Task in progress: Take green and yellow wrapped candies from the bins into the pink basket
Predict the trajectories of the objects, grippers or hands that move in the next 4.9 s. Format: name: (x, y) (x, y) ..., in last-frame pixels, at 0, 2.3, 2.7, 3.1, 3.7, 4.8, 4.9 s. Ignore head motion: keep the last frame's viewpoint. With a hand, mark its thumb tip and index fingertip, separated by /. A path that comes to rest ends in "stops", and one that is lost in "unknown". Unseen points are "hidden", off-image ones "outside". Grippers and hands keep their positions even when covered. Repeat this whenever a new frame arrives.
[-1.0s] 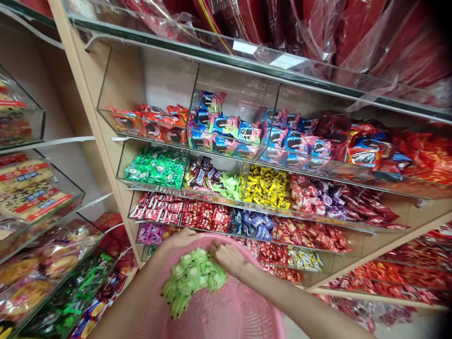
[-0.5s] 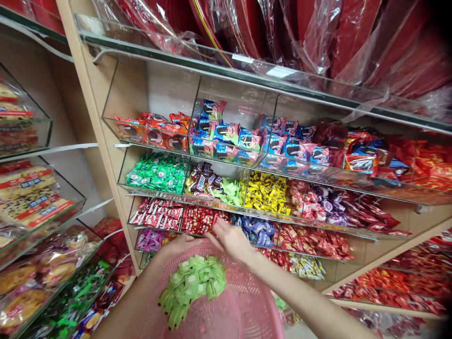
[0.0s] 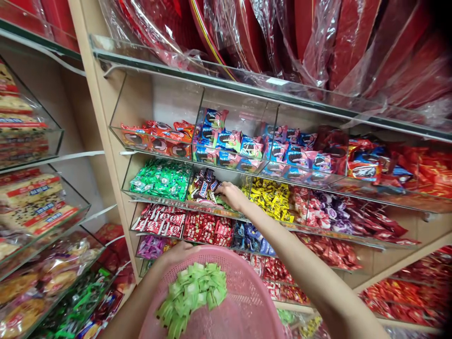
pink plastic basket: (212, 301) (214, 312) (215, 315) (214, 316) stops
left hand: (200, 249)/(193, 259) (207, 250)/(198, 258) (209, 250)/(200, 259) stops
right hand: (222, 196)/(216, 194) (219, 278)/(221, 283) (224, 282)/(224, 285) unknown

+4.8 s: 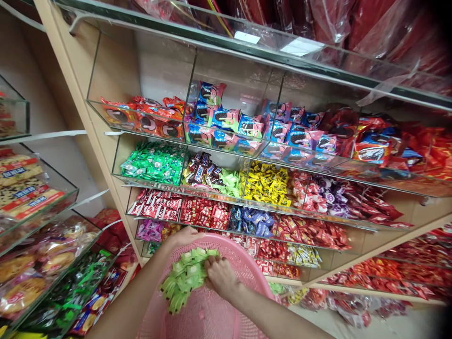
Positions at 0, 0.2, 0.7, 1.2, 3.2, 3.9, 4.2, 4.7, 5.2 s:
pink plastic basket: (208, 295) (207, 294) (207, 294) (207, 295) (208, 277) stops
right hand: (209, 275)/(209, 268) (210, 273)/(211, 269) (214, 276)/(219, 270) (211, 273)/(213, 265) (218, 189)/(211, 181) (233, 180)/(232, 183) (234, 184)/(234, 187) (234, 193)/(232, 189) (233, 180)/(230, 182)

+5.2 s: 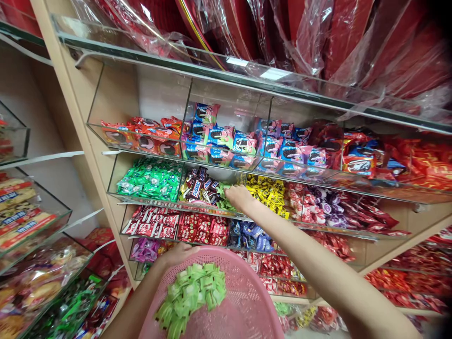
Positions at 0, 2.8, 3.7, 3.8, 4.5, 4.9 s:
pink plastic basket: (211, 301) (210, 324) (208, 330) (208, 330) (209, 316) (210, 305)
light green wrapped candy: (222, 189) (191, 300) (196, 299) (196, 298) hidden hidden
right hand: (231, 194)/(228, 196) (200, 312)/(197, 306) (203, 331)/(203, 303) (202, 332)/(203, 303) (193, 318)/(201, 292) (221, 201)/(219, 200)

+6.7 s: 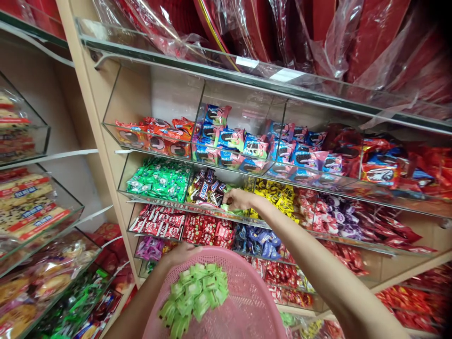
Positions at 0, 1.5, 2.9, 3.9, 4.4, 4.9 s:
pink plastic basket: (215, 301) (215, 300) (215, 302) (215, 306) (215, 314) (214, 324)
light green wrapped candy: (225, 206) (228, 196) (230, 192) (229, 192) (211, 253) (202, 283)
right hand: (231, 211)/(224, 205) (233, 201)/(232, 198) (235, 208)/(229, 204) (232, 197)/(231, 192) (218, 258)/(215, 255) (210, 289)/(203, 285)

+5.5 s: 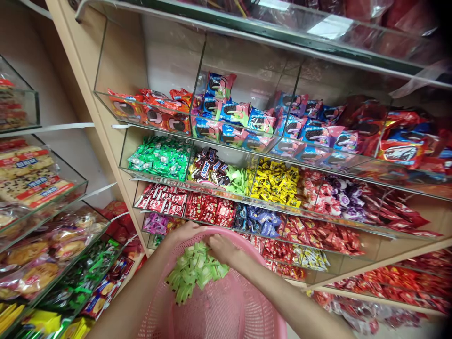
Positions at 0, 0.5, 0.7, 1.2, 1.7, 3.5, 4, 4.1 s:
right hand: (210, 251)/(208, 248) (211, 263)/(209, 252) (215, 257)/(212, 249) (212, 275)/(207, 251) (208, 268)/(203, 253) (213, 218)/(217, 211) (236, 180)/(237, 181) (238, 178)/(237, 181)

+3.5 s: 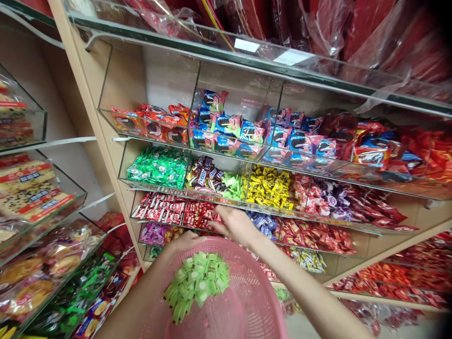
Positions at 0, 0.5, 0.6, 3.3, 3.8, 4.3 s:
light green wrapped candy: (232, 182) (229, 180) (228, 179) (216, 208) (205, 248) (205, 249)
right hand: (212, 223)/(215, 216) (232, 187)/(233, 187) (234, 185)/(234, 187) (223, 212)/(218, 210) (211, 245)/(206, 242) (207, 252)/(206, 243)

